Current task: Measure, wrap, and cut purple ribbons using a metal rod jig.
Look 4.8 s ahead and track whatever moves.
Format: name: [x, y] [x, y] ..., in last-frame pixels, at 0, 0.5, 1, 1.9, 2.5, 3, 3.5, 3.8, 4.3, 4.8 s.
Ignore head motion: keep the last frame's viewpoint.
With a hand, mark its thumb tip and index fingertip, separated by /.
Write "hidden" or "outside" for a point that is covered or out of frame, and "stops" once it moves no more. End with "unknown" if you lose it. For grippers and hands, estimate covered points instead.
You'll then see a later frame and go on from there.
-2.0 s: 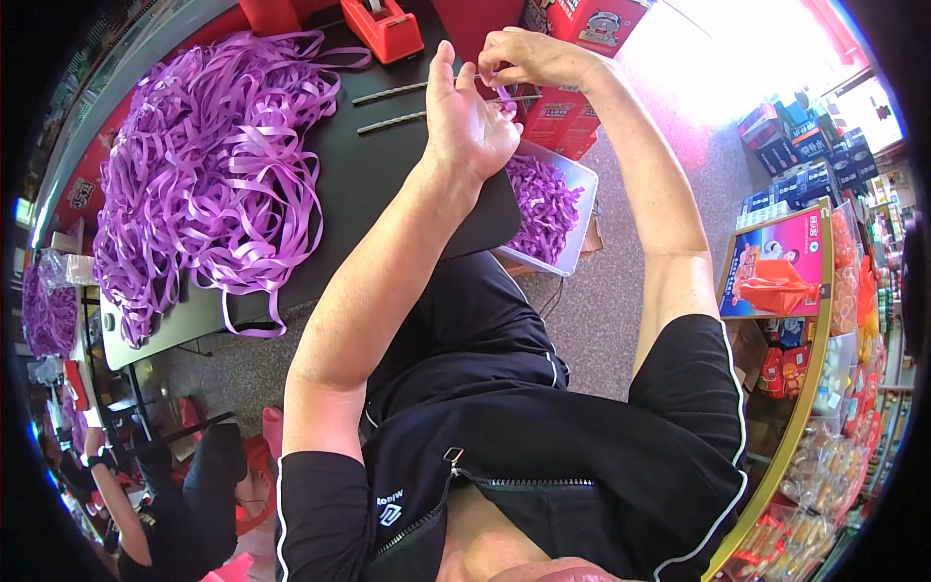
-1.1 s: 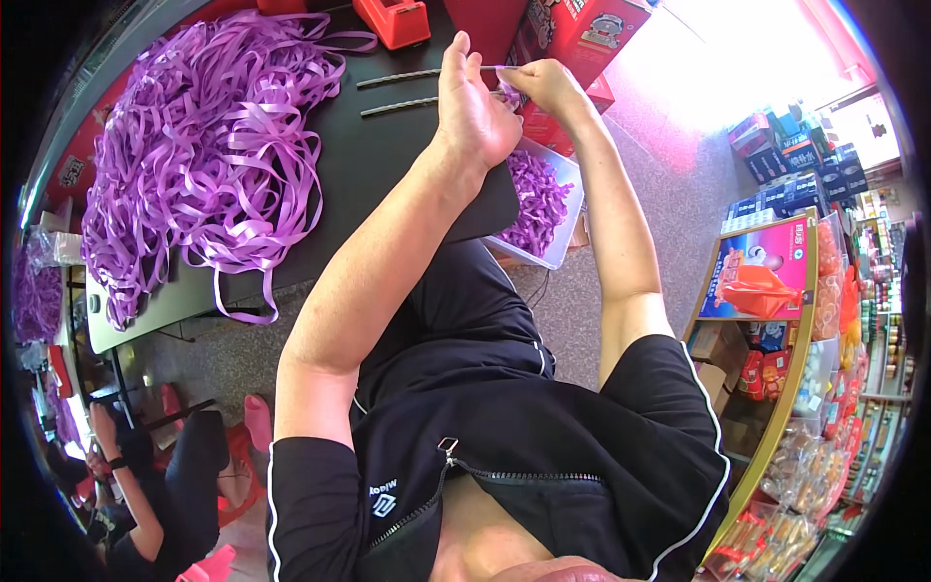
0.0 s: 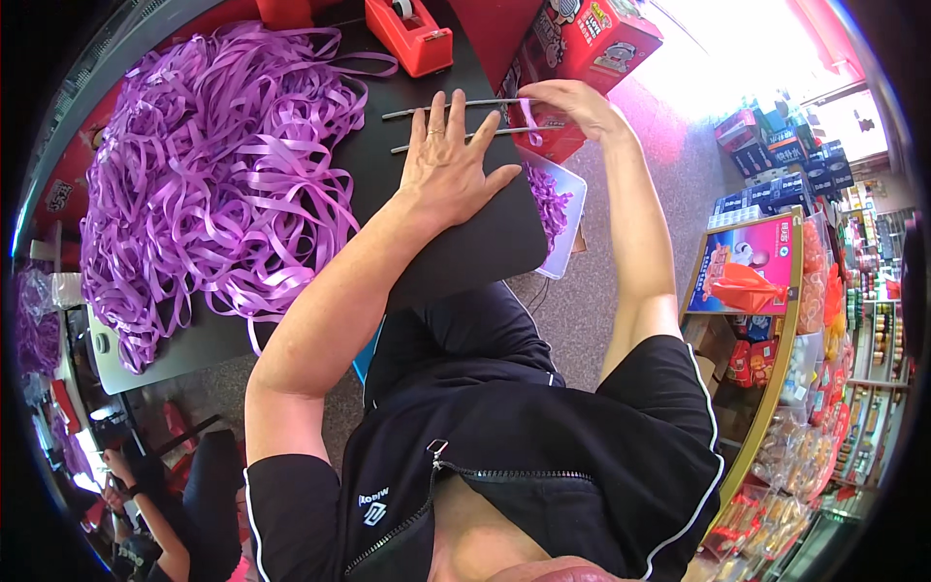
small wound purple ribbon: [531, 121] [512, 123] [523, 124] [528, 128] [533, 126] [545, 124] [565, 210] hidden hidden hidden
right hand: [535, 90]/[528, 102] [522, 119]/[512, 129] [542, 90]/[545, 96] [534, 117]/[524, 132] [529, 94]/[514, 94] [555, 113]/[542, 121] [557, 208]/[566, 205] [565, 253]/[561, 253] [567, 95]/[553, 85] [228, 201]/[233, 186]

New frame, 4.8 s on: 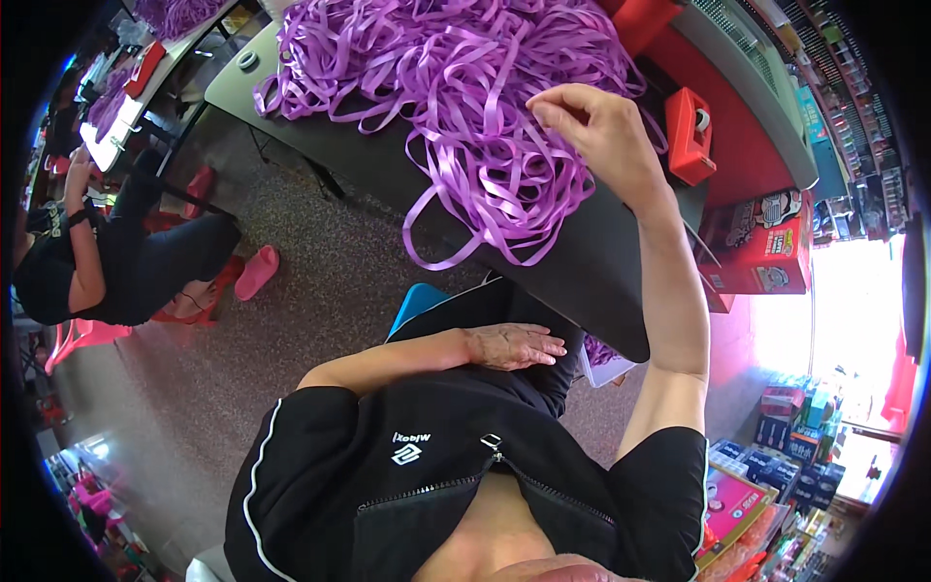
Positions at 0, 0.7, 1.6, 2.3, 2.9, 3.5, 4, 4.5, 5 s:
long purple ribbon strip: hidden [513, 37] [728, 230] [733, 306] [683, 249] [690, 255] [684, 262] [678, 261] [652, 264]
left hand: [534, 365]/[556, 363] [533, 366]/[556, 363] [574, 342]/[604, 334] [758, 282]/[764, 276] [709, 218]/[714, 219] [703, 237]/[705, 232] stops
right hand: [540, 109]/[541, 103] [514, 30]/[527, 40] [853, 198]/[836, 179] [778, 324]/[772, 315] [697, 257]/[693, 251] [692, 265]/[691, 257] [694, 265]/[693, 256] [680, 250]/[673, 245] [607, 286]/[608, 283]

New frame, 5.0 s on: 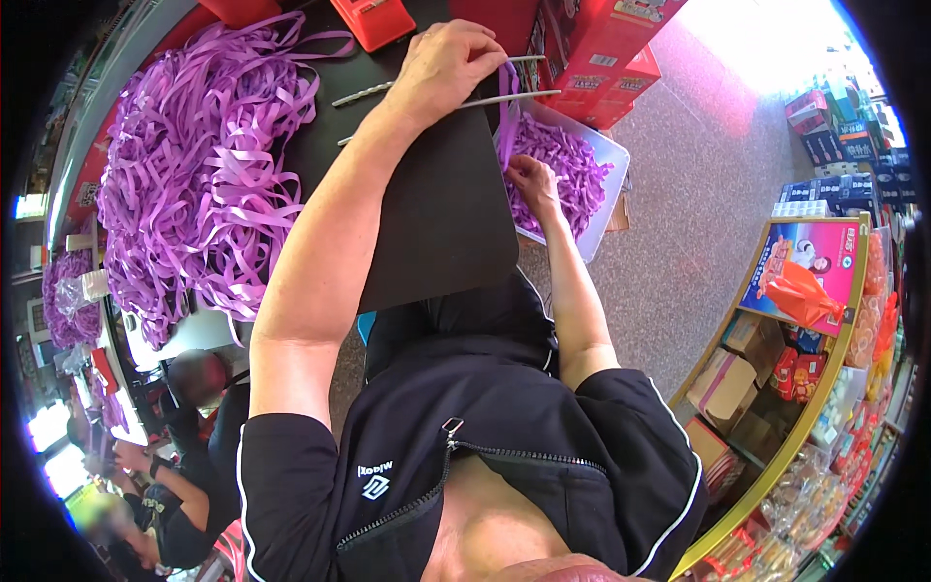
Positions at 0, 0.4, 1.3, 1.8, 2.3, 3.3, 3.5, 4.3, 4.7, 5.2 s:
long purple ribbon strip: [508, 116] [502, 121] [497, 120] [492, 126] [524, 162] [520, 11] [506, 18] [512, 93] [523, 132] [530, 100]
left hand: [500, 58]/[494, 48] [501, 54]/[496, 52] [499, 55]/[494, 52] [499, 56]/[492, 52] [498, 50]/[498, 53] [496, 69]/[503, 59] [483, 74]/[500, 60] [479, 69]/[489, 54] [483, 66]/[498, 54] [492, 64]/[504, 54]
right hand: [506, 168]/[508, 163] [499, 192]/[500, 189] [500, 175]/[503, 171] [495, 190]/[494, 183] [544, 271]/[540, 264] unknown

